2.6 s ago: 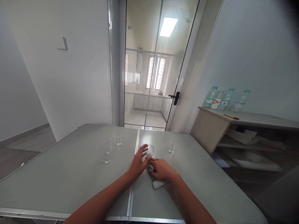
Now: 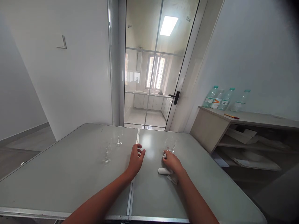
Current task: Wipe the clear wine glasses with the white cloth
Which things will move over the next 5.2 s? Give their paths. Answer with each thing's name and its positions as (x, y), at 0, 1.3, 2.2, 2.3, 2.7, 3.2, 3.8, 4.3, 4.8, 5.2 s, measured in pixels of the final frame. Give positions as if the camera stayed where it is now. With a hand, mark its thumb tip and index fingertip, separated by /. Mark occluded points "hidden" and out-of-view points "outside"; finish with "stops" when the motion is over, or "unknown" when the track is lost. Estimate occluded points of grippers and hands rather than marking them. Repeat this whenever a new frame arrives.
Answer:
white cloth: (164, 170) (164, 169) (158, 176) (157, 176) (157, 176) (158, 178) (155, 151) (153, 151) (154, 155) (151, 158)
clear wine glass: (119, 138) (119, 138) (130, 140) (136, 140) (146, 146) (144, 148) (149, 150) (150, 154) (151, 156) (147, 162)
left hand: (144, 149)/(142, 148) (128, 143)/(122, 134) (132, 141)/(131, 140) (137, 144)/(136, 144) (147, 153)/(143, 145) (142, 148)/(142, 143) (146, 156)/(146, 146) (148, 160)/(148, 149) (150, 162)/(150, 151) (150, 153)/(149, 165)
right hand: (166, 159)/(163, 153) (165, 155)/(164, 155) (154, 159)/(150, 152) (151, 158)/(150, 148) (150, 154)/(148, 158) (150, 155)/(144, 154) (157, 149)/(155, 146) (156, 156)/(155, 142) (160, 148)/(154, 143) (157, 160)/(149, 150)

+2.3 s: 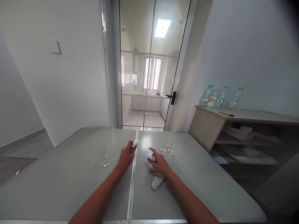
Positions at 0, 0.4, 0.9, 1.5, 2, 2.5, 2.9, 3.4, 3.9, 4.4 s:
white cloth: (156, 177) (157, 178) (157, 180) (154, 152) (152, 153) (152, 156) (150, 160) (152, 156) (153, 160) (152, 159)
clear wine glass: (134, 142) (144, 148) (142, 151) (147, 152) (149, 155) (149, 157) (145, 164) (148, 159) (146, 166) (147, 164)
left hand: (136, 147)/(135, 146) (146, 155)/(142, 147) (140, 150)/(140, 145) (145, 158)/(144, 147) (147, 162)/(146, 150) (149, 164)/(149, 152) (148, 155)/(149, 167) (152, 161)/(150, 159) (150, 156)/(150, 167) (152, 160)/(149, 165)
right hand: (150, 160)/(149, 150) (149, 156)/(147, 159) (149, 157)/(143, 156) (155, 150)/(153, 147) (154, 157)/(154, 144) (159, 150)/(152, 145) (155, 161)/(148, 152) (158, 149)/(151, 145) (157, 156)/(150, 152) (157, 151)/(150, 147)

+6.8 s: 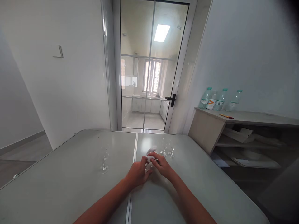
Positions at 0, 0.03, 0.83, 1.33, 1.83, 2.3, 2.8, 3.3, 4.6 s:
white cloth: (151, 157) (151, 157) (155, 164) (149, 156) (149, 157) (152, 162) (157, 164) (152, 161) (146, 166)
clear wine glass: (147, 166) (147, 166) (149, 161) (143, 153) (146, 158) (149, 165) (153, 168) (147, 160) (144, 155)
left hand: (151, 170)/(148, 163) (151, 170)/(148, 163) (151, 164)/(145, 161) (144, 154)/(139, 159) (146, 159)/(144, 164) (151, 169)/(148, 165) (154, 172)/(151, 166) (147, 157)/(147, 156) (142, 153)/(145, 150)
right hand: (151, 159)/(147, 158) (151, 158)/(147, 158) (158, 150)/(152, 158) (148, 162)/(149, 162) (151, 159)/(146, 157) (153, 157)/(149, 158) (155, 156)/(154, 163) (152, 154)/(145, 156) (146, 160)/(143, 157)

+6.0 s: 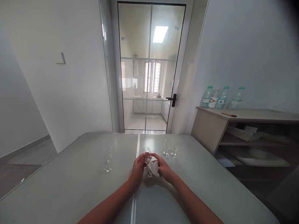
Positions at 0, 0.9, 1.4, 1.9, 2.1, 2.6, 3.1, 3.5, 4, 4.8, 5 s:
white cloth: (152, 167) (150, 176) (155, 169) (154, 171) (155, 171) (154, 166) (154, 180) (157, 180) (159, 183) stops
clear wine glass: (146, 158) (144, 155) (151, 161) (149, 158) (152, 163) (142, 153) (147, 155) stops
left hand: (144, 156)/(149, 155) (141, 154)/(143, 150) (152, 165)/(150, 154) (150, 163)/(149, 152) (152, 167)/(153, 155) (144, 155)/(141, 146) (148, 157)/(145, 148) (150, 158)/(149, 152) (148, 156)/(146, 151) stops
right hand: (150, 169)/(147, 157) (150, 169)/(146, 162) (151, 162)/(148, 157) (152, 162)/(151, 158) (151, 164)/(149, 159) (155, 164)/(156, 165) (153, 178)/(141, 162) (154, 178)/(146, 166) (155, 180)/(147, 170) (154, 178)/(145, 166) (156, 179)/(147, 167)

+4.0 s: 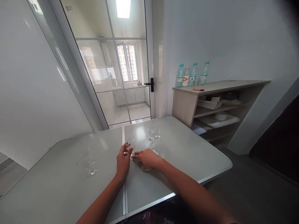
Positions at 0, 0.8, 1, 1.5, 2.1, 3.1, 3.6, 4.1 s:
white cloth: (147, 167) (147, 168) (146, 168) (156, 160) (159, 156) (155, 158) stops
clear wine glass: (131, 148) (131, 147) (132, 147) (155, 137) (158, 137) (155, 137) stops
clear wine glass: (91, 157) (91, 157) (91, 157) (91, 157) (91, 157) (96, 148) (98, 146) (103, 143)
left hand: (131, 147)/(129, 143) (132, 147)/(130, 142) (133, 147)/(130, 141) (132, 148)/(132, 147) (131, 150)/(129, 143) (103, 146)/(91, 145) (105, 147)/(101, 145) (110, 147)/(109, 146)
right hand: (143, 166)/(134, 160) (142, 164)/(132, 157) (143, 165)/(133, 157) (154, 156)/(152, 149) (159, 149)/(159, 146) (155, 150)/(155, 150) unknown

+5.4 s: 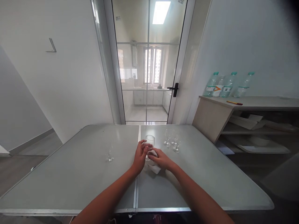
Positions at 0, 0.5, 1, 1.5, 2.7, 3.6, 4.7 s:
white cloth: (154, 166) (156, 150) (158, 144) (157, 153) stops
clear wine glass: (150, 144) (147, 143) (150, 150) (153, 154) stops
left hand: (147, 146)/(146, 142) (147, 148)/(144, 141) (151, 154)/(148, 146) (154, 160)/(152, 152) (158, 161)/(155, 154) (158, 161)/(155, 153) (159, 160)/(156, 155)
right hand: (149, 156)/(146, 153) (156, 146)/(159, 149) (160, 145)/(163, 147) (156, 153)/(153, 139) (159, 142)/(156, 140) (161, 141)/(155, 141) (160, 142)/(156, 143)

